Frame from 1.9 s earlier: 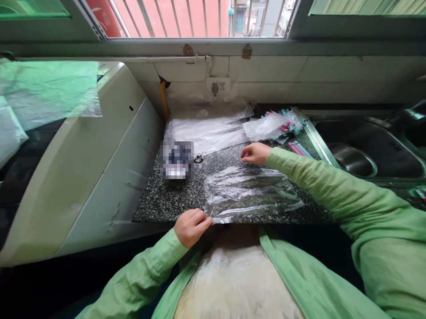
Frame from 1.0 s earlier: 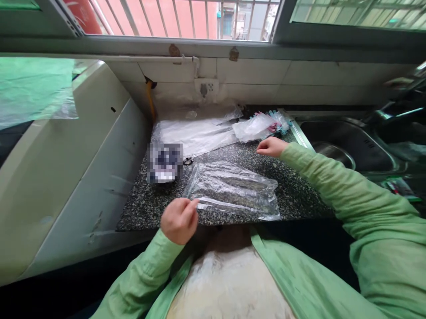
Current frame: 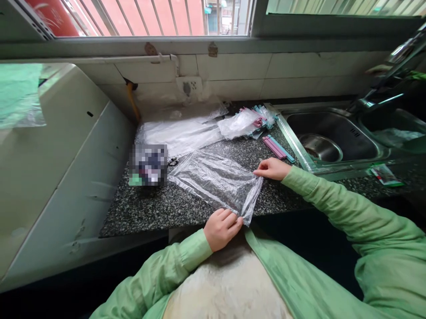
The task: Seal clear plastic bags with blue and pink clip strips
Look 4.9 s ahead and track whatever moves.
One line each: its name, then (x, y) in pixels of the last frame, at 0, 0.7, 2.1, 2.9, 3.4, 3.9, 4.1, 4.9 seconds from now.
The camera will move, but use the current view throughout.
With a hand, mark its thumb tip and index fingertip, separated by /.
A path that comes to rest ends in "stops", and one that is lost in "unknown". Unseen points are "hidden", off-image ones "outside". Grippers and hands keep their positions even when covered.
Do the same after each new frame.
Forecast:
clear plastic bag: (218, 183) (213, 198) (213, 180) (214, 187) (215, 189) (213, 192) (210, 196) (219, 201)
left hand: (240, 224)/(242, 220) (219, 247)/(222, 244) (196, 209)/(205, 208) (197, 209)/(198, 219) (193, 213)/(190, 217) (196, 224)/(201, 219) (193, 226)/(201, 225) (190, 217)/(200, 213)
right hand: (254, 173)/(260, 175) (256, 215)/(250, 213) (238, 195)/(232, 177) (224, 167)/(230, 168) (226, 169)/(230, 167) (246, 207)/(240, 195) (244, 216)/(237, 201) (240, 195)/(236, 196)

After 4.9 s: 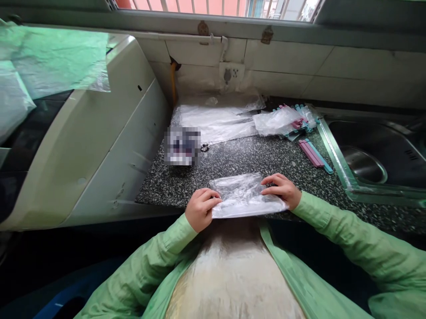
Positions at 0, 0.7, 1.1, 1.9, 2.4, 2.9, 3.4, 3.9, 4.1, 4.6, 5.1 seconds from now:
clear plastic bag: (244, 196) (241, 185) (240, 185) (245, 193) (242, 185) (250, 176) (244, 173) (249, 171) (252, 171) (249, 160) (248, 175)
left hand: (215, 204)/(224, 203) (219, 190)/(215, 199) (218, 191)/(214, 195) (227, 206)/(229, 203) (229, 186)/(229, 189) (228, 173)/(227, 177) (228, 169)/(228, 172) (227, 163)/(223, 168) (233, 163)/(229, 168) (247, 161)/(241, 164) (250, 169)/(239, 173)
right hand: (268, 195)/(262, 194) (268, 184)/(273, 188) (259, 196)/(255, 193) (267, 199)/(265, 200) (257, 188)/(258, 187) (267, 177)/(264, 169) (256, 172)/(256, 168) (254, 165)/(257, 168) (250, 162)/(251, 156) (255, 138)/(257, 144) (247, 149)/(250, 150)

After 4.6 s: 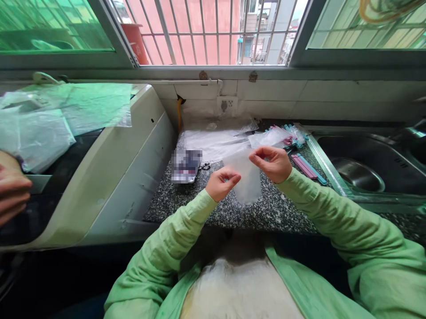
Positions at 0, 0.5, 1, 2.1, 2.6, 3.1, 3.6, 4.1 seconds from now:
clear plastic bag: (245, 175) (245, 188) (247, 180) (232, 179) (230, 178) (235, 178) (232, 185) (228, 189)
pink clip strip: (302, 168) (302, 168) (302, 168) (302, 168) (298, 169) (265, 159) (240, 164) (239, 169)
left hand: (243, 176)/(239, 179) (247, 183)/(238, 187) (246, 194)/(240, 198) (237, 170)/(235, 173) (236, 166)/(237, 165) (241, 164)/(242, 164) (237, 166)/(238, 169) (230, 158)/(237, 174)
right hand: (248, 156)/(251, 161) (242, 166)/(245, 166) (247, 156)/(251, 158) (292, 163)/(292, 164) (296, 174)/(300, 171) (269, 163)/(268, 161) (247, 168)/(246, 166) (244, 174)/(246, 173)

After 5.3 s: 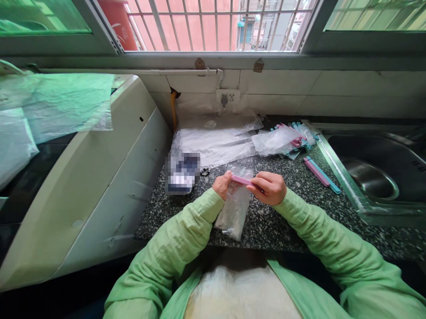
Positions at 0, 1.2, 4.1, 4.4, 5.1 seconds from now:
clear plastic bag: (234, 206) (236, 204) hidden hidden (230, 196)
pink clip strip: (244, 182) (248, 180) (267, 171) (265, 171) (263, 173)
right hand: (248, 186)/(251, 186) (253, 184)/(255, 182) (282, 170)/(276, 167) (278, 171)/(275, 169) (260, 176)/(261, 174)

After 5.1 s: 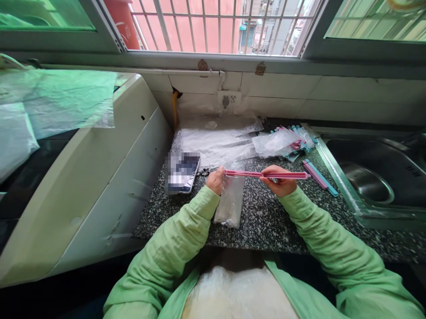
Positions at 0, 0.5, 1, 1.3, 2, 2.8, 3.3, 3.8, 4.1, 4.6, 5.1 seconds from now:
clear plastic bag: (230, 197) (232, 193) (234, 201) stops
pink clip strip: (263, 175) (279, 164) (256, 174) (257, 176) (256, 176) (244, 176) (242, 174) (240, 177) stops
left hand: (228, 163)/(228, 178) (239, 173)/(233, 180) (245, 178)/(239, 184) (240, 170)/(238, 183) (236, 172)/(231, 176) (239, 174)/(234, 178) (221, 161)/(240, 173) unknown
right hand: (260, 177)/(261, 175) (271, 166)/(273, 163) (257, 177)/(256, 176) (257, 179)/(257, 177) (258, 180)/(257, 175) (256, 181)/(252, 176) (253, 180)/(248, 174) (251, 181)/(245, 175) (251, 182)/(245, 176) (248, 185)/(251, 186) (248, 184)/(252, 187)

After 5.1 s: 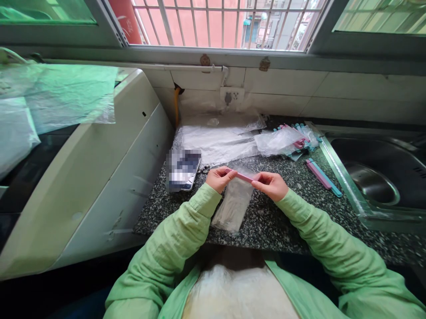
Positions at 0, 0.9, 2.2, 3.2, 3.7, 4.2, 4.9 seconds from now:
clear plastic bag: (234, 201) (249, 186) (238, 181) (244, 194) (283, 143) (287, 139) (278, 138)
pink clip strip: (244, 177) (257, 164) (232, 157) (245, 170) (303, 132) stops
left hand: (240, 172)/(234, 177) (250, 189)/(243, 198) (222, 158)/(218, 161) (240, 172)/(237, 173) (268, 147)/(267, 152) (274, 136)/(271, 140) (242, 131)/(241, 133)
right hand: (250, 183)/(254, 185) (264, 168)/(266, 171) (246, 195)/(251, 196) (259, 173)/(258, 170) (308, 140)/(309, 140) (307, 140)/(310, 141) (279, 124)/(279, 125)

